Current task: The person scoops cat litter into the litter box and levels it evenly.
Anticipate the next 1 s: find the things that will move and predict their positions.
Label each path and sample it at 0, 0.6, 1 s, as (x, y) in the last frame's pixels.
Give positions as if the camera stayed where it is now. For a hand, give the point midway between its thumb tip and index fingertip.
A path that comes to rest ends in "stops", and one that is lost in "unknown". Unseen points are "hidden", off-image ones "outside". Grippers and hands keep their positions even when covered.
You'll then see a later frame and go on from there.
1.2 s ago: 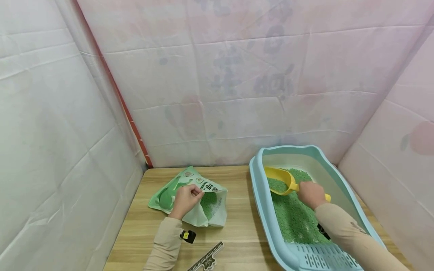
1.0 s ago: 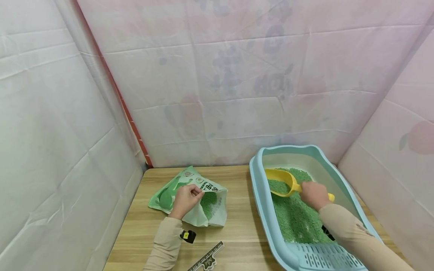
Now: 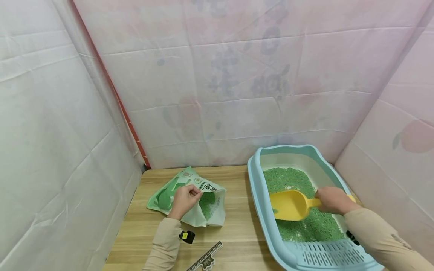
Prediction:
yellow plastic scoop: (297, 205) (299, 200) (299, 195)

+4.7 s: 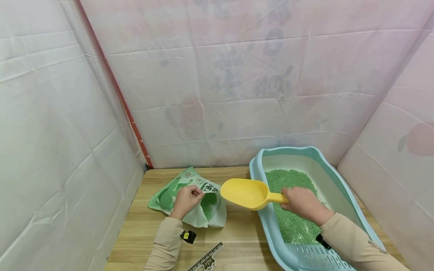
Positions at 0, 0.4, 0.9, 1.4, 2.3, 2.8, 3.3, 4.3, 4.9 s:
yellow plastic scoop: (252, 195) (248, 200) (244, 207) (241, 212) (238, 220) (232, 221) (224, 218) (214, 209) (213, 208)
right hand: (293, 207) (289, 211) (284, 217) (278, 221) (271, 229) (264, 228) (252, 230) (233, 225) (230, 222)

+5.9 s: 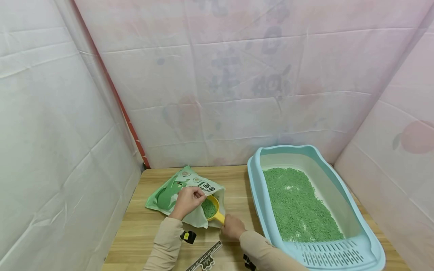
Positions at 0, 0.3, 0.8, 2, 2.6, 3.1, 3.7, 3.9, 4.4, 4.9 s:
yellow plastic scoop: (212, 210) (213, 208) (214, 206) (216, 205) (218, 206) (221, 208) (224, 209) (226, 210) (229, 210) (232, 211)
right hand: (231, 230) (231, 228) (233, 224) (241, 220) (244, 221) (250, 223) (256, 225) (258, 225) (265, 227) (270, 229)

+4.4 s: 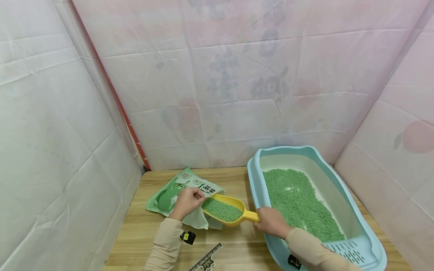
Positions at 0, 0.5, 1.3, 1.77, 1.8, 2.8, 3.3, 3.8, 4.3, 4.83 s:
yellow plastic scoop: (229, 212) (232, 213) (242, 212) (251, 202) (251, 203) (265, 188) (273, 186) (279, 184) (282, 183) (287, 183)
right hand: (265, 228) (271, 230) (284, 230) (290, 225) (290, 225) (301, 214) (308, 212) (315, 212) (319, 212) (324, 212)

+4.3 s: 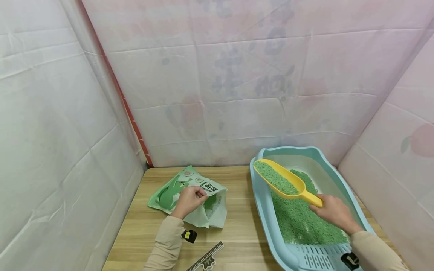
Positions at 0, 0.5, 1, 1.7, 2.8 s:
yellow plastic scoop: (285, 182) (291, 182) (296, 182) (303, 184) (308, 186)
right hand: (323, 211) (328, 212) (334, 211) (339, 210) (345, 211)

